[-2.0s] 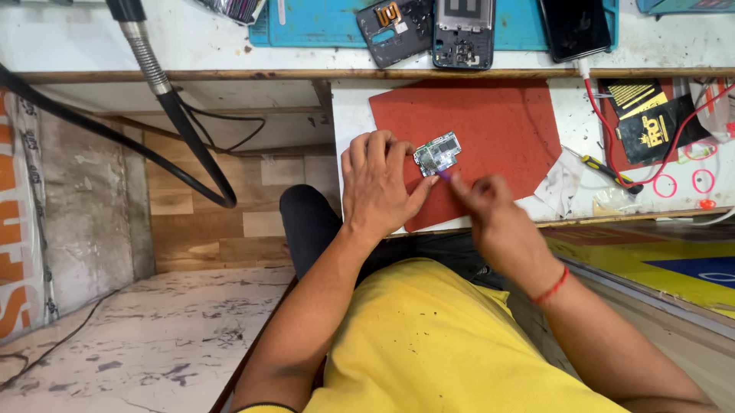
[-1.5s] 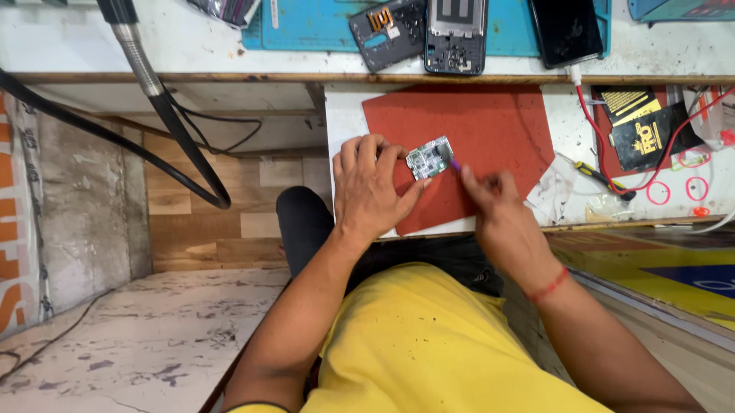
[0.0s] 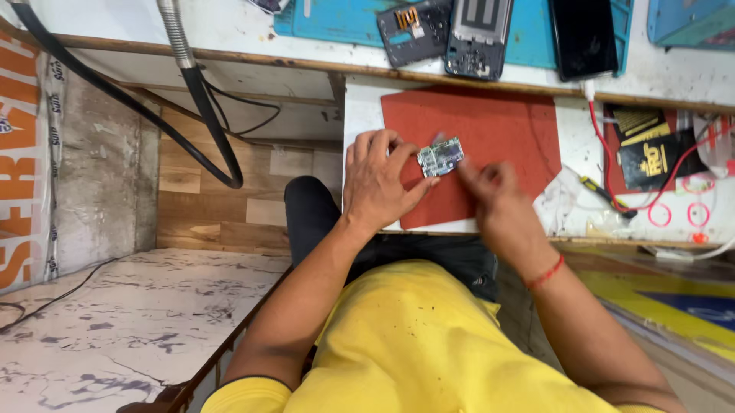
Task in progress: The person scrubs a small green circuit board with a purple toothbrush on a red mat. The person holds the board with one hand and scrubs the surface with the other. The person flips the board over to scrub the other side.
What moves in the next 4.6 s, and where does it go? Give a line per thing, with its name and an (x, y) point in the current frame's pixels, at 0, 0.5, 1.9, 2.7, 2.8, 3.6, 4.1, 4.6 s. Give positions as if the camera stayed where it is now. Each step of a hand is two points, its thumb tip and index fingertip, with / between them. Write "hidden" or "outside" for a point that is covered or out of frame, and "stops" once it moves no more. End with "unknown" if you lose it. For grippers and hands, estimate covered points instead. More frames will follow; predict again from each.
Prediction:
purple toothbrush: (456, 161) (444, 181) (467, 165) (455, 165) (464, 145) (458, 167) (464, 147) (456, 186)
right hand: (485, 201)/(460, 163) (474, 220)/(454, 188) (491, 204)/(474, 165) (488, 204)/(462, 167) (490, 191)/(471, 147) (492, 205)/(463, 168) (503, 179)/(474, 146) (493, 227)/(465, 190)

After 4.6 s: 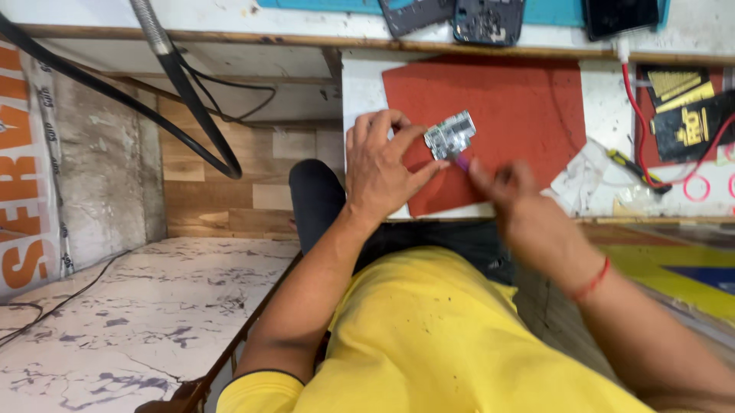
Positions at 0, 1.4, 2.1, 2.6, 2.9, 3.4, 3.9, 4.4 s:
purple toothbrush: (463, 163) (469, 135) (477, 152) (452, 163) (465, 151) (470, 151) (458, 147) (460, 142)
right hand: (504, 205)/(472, 167) (501, 181)/(477, 137) (510, 198)/(489, 155) (492, 199)/(464, 164) (498, 182)/(470, 148) (508, 190)/(482, 149) (498, 194)/(466, 151) (495, 182)/(466, 144)

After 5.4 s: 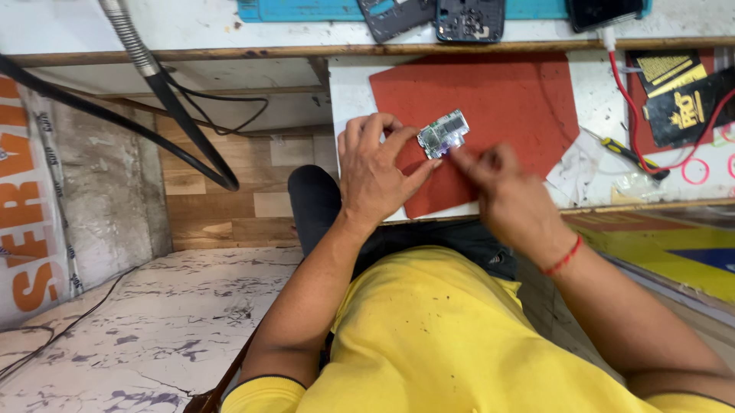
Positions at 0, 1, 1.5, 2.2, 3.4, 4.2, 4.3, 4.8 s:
small green circuit board: (442, 134) (429, 133) (428, 140) stops
purple toothbrush: (448, 149) (426, 132) (462, 135) (463, 129) (432, 147) (438, 149) (461, 122) (449, 123)
left hand: (437, 166)/(415, 134) (425, 164)/(394, 118) (426, 171)/(407, 132) (430, 169)/(409, 138) stops
right hand: (487, 185)/(453, 151) (472, 175)/(439, 136) (498, 177)/(468, 134) (497, 173)/(470, 126) (482, 191)/(444, 156) (486, 188)/(444, 151) (499, 168)/(467, 122) (491, 168)/(460, 126)

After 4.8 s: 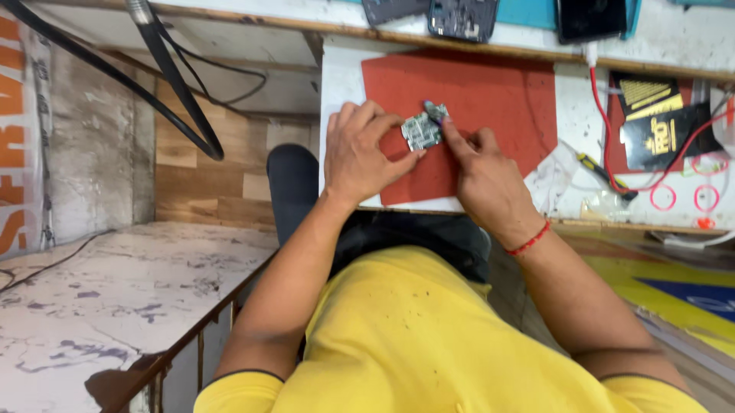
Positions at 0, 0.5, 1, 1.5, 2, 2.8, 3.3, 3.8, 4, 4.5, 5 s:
small green circuit board: (424, 128) (423, 124) (416, 129) (412, 127) (406, 119) (414, 126) (410, 115) (417, 110) (416, 111) (414, 107) (411, 116)
purple toothbrush: (440, 117) (447, 119) (437, 132) (424, 129) (409, 132) (422, 131) (431, 131) (425, 110) (434, 133) (441, 115) (439, 110)
left hand: (418, 154)/(400, 125) (416, 152)/(400, 122) (410, 158)/(394, 125) (407, 157)/(389, 124) (401, 149)/(382, 114) (410, 157)/(386, 125) (408, 149)/(388, 113) (412, 141)/(395, 106) (408, 143)/(393, 109) (407, 142)/(394, 106) (406, 145)/(391, 111)
right hand: (473, 166)/(450, 121) (475, 167)/(452, 121) (464, 173)/(440, 132) (464, 162)/(429, 132) (462, 143)/(418, 131) (469, 153)/(429, 130) (469, 166)/(435, 127) (457, 154)/(433, 115) (460, 170)/(436, 129) (463, 165)/(444, 117) (460, 150)/(443, 108)

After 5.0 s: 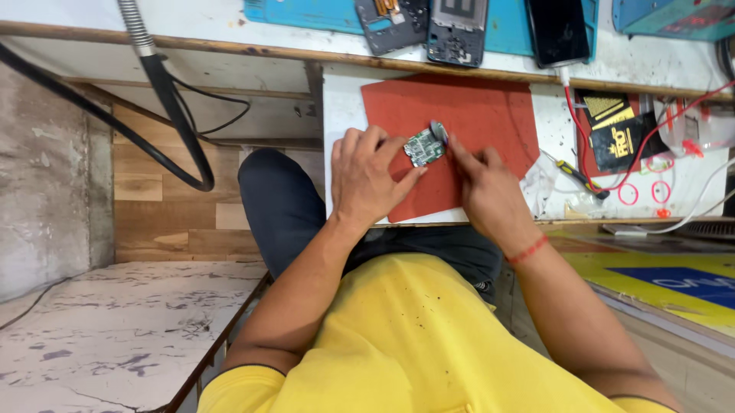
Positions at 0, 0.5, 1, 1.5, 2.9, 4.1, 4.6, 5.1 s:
small green circuit board: (425, 147) (433, 148) (436, 147) (438, 138) stops
purple toothbrush: (447, 139) (449, 134) (447, 142) (439, 159) (437, 147) (460, 129) (458, 130) (445, 151)
left hand: (420, 173)/(405, 143) (426, 175)/(410, 147) (430, 175)/(412, 146) (428, 169)/(416, 137) (432, 165)/(419, 135) (432, 171)/(414, 143) stops
right hand: (470, 174)/(451, 137) (479, 165)/(457, 131) (482, 178)/(454, 144) (470, 198)/(444, 156) (467, 186)/(441, 149) (490, 165)/(471, 130) (485, 165)/(466, 129) (480, 187)/(452, 150)

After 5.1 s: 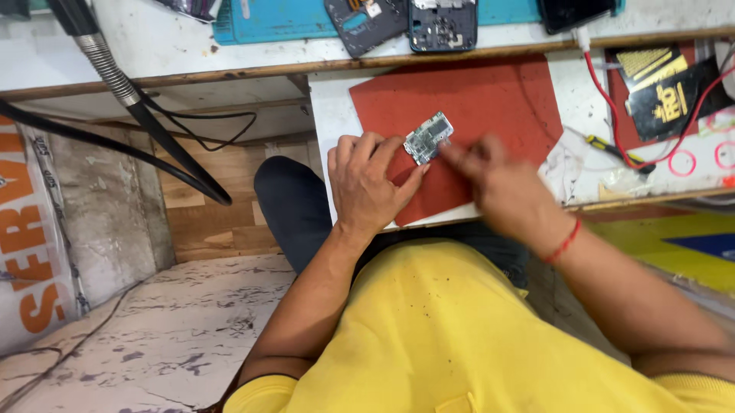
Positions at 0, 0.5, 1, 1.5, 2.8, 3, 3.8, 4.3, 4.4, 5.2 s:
small green circuit board: (427, 138) (419, 136) (418, 134) (414, 138) (424, 148) (418, 151) (423, 156) (423, 155) (425, 154) (432, 192)
purple toothbrush: (438, 146) (410, 159) (436, 131) (427, 137) (441, 141) (432, 153) (443, 158) (433, 152) (435, 166) (444, 178)
left hand: (423, 169)/(402, 143) (402, 169)/(386, 128) (409, 164)/(385, 133) (407, 193)/(392, 161) (422, 179)/(402, 144) (409, 181)/(387, 146) (415, 189)/(397, 156) (418, 188)/(397, 157) (416, 189)/(398, 156) outside
right hand: (480, 179)/(444, 145) (458, 189)/(415, 157) (478, 174)/(443, 134) (469, 172)/(429, 139) (477, 177)/(442, 139) (476, 188)/(433, 153) (483, 187)/(445, 157) (475, 174)/(437, 153) (470, 187)/(431, 162) (477, 198)/(446, 173)

